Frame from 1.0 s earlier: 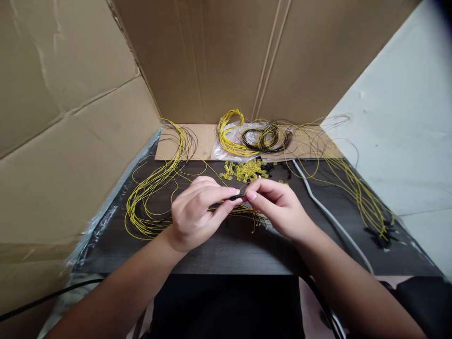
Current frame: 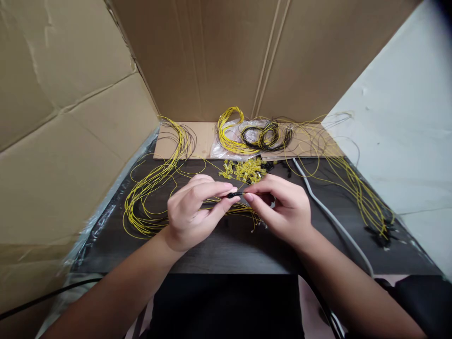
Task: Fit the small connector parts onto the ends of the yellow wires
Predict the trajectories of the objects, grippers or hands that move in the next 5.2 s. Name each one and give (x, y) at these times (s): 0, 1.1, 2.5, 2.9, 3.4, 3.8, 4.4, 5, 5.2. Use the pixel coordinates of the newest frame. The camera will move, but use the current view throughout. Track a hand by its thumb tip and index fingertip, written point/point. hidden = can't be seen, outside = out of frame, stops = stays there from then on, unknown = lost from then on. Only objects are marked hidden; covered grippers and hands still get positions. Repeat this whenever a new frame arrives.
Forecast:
small black connector sleeve: (234, 195) (235, 197) (235, 198) (234, 197) (235, 200) (236, 201) stops
thin yellow and black wire pair: (244, 193) (247, 197) (247, 197) (247, 196) (247, 199) stops
left hand: (236, 202)/(229, 188) (237, 204)/(227, 189) (236, 205)/(229, 187) (236, 206)/(229, 187) (236, 207)/(230, 191) (240, 208)/(233, 196) stops
right hand: (247, 198)/(246, 196) (251, 203)/(246, 201) (250, 203)/(246, 196) (251, 202)/(250, 200) (252, 203)/(248, 202) (251, 204)/(248, 204) (252, 210)/(250, 206) (254, 205)/(252, 206) (252, 206)/(250, 208)

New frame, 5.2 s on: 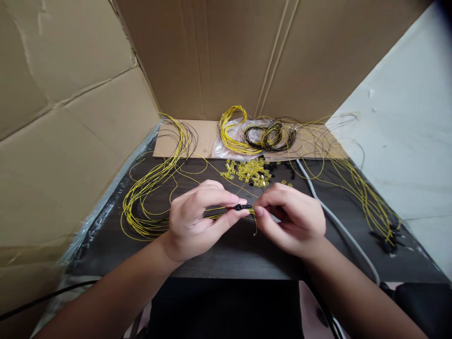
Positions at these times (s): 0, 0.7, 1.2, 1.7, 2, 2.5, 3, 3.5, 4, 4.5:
small black connector sleeve: (242, 207) (241, 209) (240, 208) (240, 205) (241, 206) (241, 207) (241, 207) (221, 188) (233, 197) hidden
thin yellow and black wire pair: (254, 206) (253, 208) (252, 207) (251, 205) (251, 206) (254, 206) (252, 206) (261, 194) (254, 202) (252, 201)
left hand: (244, 215)/(237, 202) (242, 216)/(236, 206) (243, 214)/(234, 207) (241, 213)/(229, 200) (240, 214)/(235, 202) (243, 215)/(237, 205) (245, 213)/(240, 205) (226, 194)/(225, 181) (235, 197)/(237, 195) (238, 200)/(244, 190)
right hand: (257, 210)/(255, 212) (254, 214)/(256, 214) (253, 207)/(256, 211) (255, 211)/(251, 205) (252, 214)/(250, 209) (258, 211)/(256, 210) (258, 209)/(253, 208) (267, 199)/(266, 200) (261, 207)/(261, 208) (256, 207)/(258, 207)

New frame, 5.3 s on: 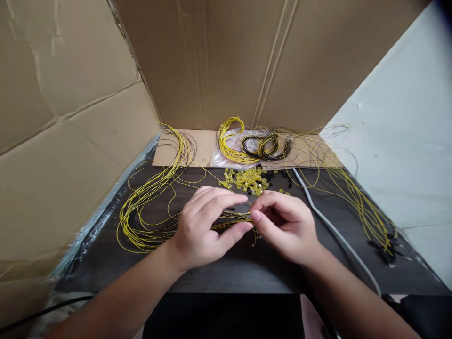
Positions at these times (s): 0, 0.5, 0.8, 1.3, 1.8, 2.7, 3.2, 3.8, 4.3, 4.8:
thin yellow and black wire pair: (249, 214) (248, 215) (248, 215) (248, 214) (249, 212) (249, 213) (250, 212) (249, 208) (249, 199) (261, 204)
left hand: (247, 224)/(247, 204) (243, 219)/(245, 221) (242, 218)/(246, 221) (242, 215)/(244, 212) (242, 212)/(243, 211) (240, 215)/(242, 215) (236, 211)/(235, 210) (225, 188)/(228, 188) (221, 170)/(222, 170) (242, 218)/(251, 209)
right hand: (251, 218)/(253, 219) (250, 220)/(253, 221) (251, 220)/(254, 222) (251, 221)/(253, 222) (252, 218)/(254, 220) (255, 219)/(255, 221) (257, 216)/(257, 219) (254, 214)/(255, 214) (255, 201)/(255, 204) (265, 204)/(265, 207)

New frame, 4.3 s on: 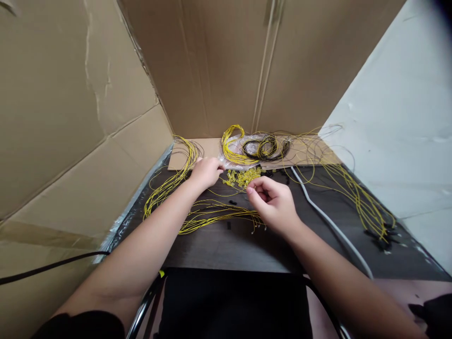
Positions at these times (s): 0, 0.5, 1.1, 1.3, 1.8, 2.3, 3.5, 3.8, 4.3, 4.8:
thin yellow and black wire pair: (244, 190) (251, 191) (244, 196) (241, 199) stops
left hand: (224, 170)/(226, 171) (237, 203)/(244, 196) (237, 204)/(241, 203) (237, 203)/(239, 202) (236, 201)/(235, 202) (237, 205)/(239, 196) (234, 205)/(237, 195) (231, 203)/(238, 197) (231, 202)/(232, 197) (233, 202)/(239, 198)
right hand: (248, 192)/(249, 194) (254, 191)/(254, 194) (248, 199)/(249, 199) (245, 203)/(244, 202) (244, 206)/(244, 204) (244, 202)/(245, 203) (241, 203)/(241, 203) stops

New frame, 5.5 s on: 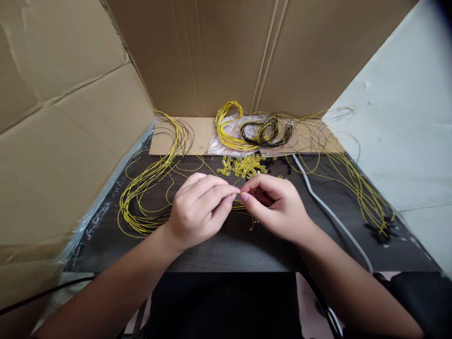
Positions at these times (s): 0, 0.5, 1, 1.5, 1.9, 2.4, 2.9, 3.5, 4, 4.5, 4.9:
thin yellow and black wire pair: (239, 193) (239, 193) (242, 199) (241, 193) (242, 192) (240, 192) (238, 194) (239, 196) (239, 197) (236, 199) (238, 202)
left hand: (232, 197)/(239, 193) (233, 194)/(239, 197) (242, 201)/(238, 193) (232, 195)/(236, 191) (233, 198)/(238, 192) (235, 194)/(238, 190) (236, 193)/(235, 197) (238, 201)/(235, 181) (238, 200)/(236, 200) (237, 200)/(235, 203) (235, 202)/(234, 204)

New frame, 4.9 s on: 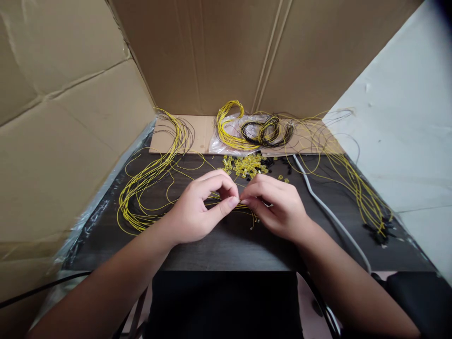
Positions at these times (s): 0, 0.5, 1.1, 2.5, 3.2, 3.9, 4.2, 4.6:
right hand: (245, 201)/(241, 204) (245, 200)/(242, 202) (270, 182)/(267, 175) (242, 200)/(241, 198) (246, 204)/(243, 204) (247, 210)/(244, 213) (250, 209)/(249, 210) (250, 209)/(249, 208)

